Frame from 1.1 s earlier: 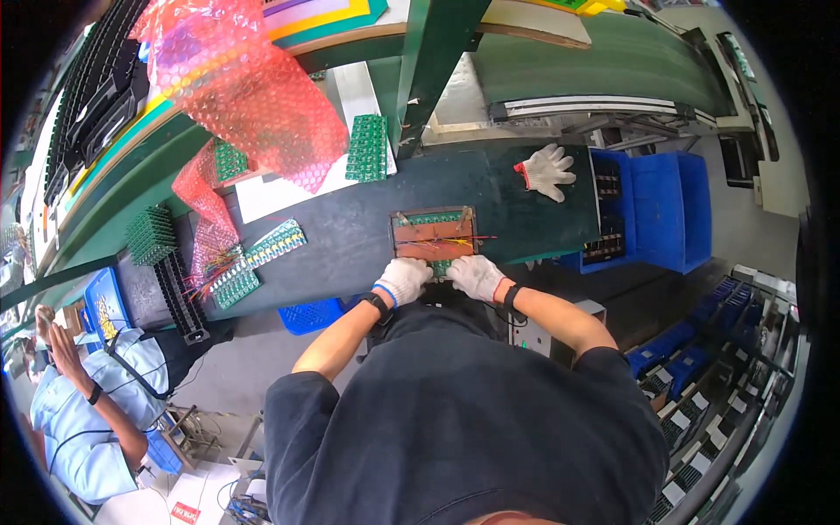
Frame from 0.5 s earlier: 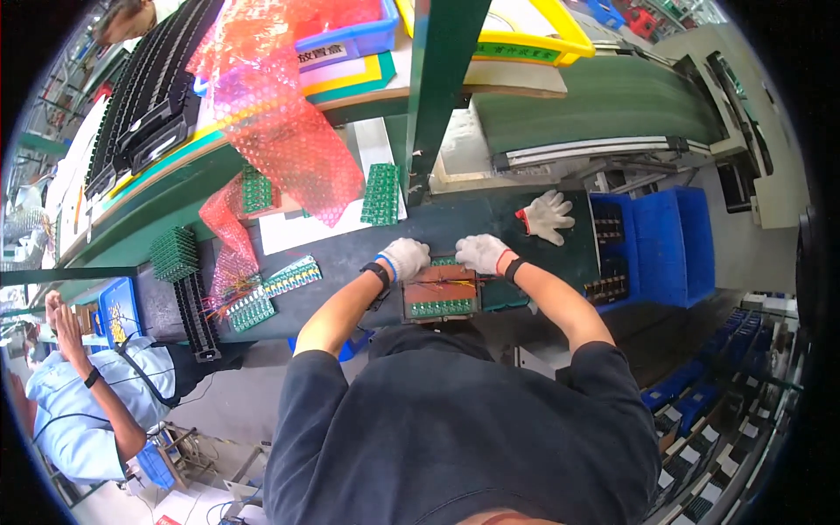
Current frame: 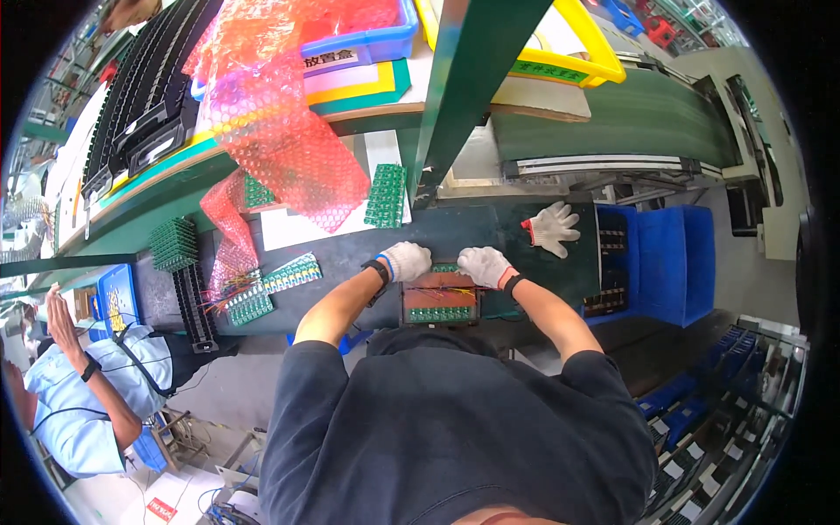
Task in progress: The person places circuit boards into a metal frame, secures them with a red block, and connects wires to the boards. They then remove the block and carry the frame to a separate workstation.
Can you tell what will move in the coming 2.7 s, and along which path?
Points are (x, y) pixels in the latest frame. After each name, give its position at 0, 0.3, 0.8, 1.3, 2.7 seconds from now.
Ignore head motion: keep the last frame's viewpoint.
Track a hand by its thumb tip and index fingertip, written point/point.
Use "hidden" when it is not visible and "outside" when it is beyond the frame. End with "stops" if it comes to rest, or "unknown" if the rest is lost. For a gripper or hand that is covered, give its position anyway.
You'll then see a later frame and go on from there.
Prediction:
left hand: (423, 267)/(420, 263) (424, 266)/(416, 266) (429, 264)/(419, 263) (431, 265)/(424, 263) (410, 286)/(406, 285)

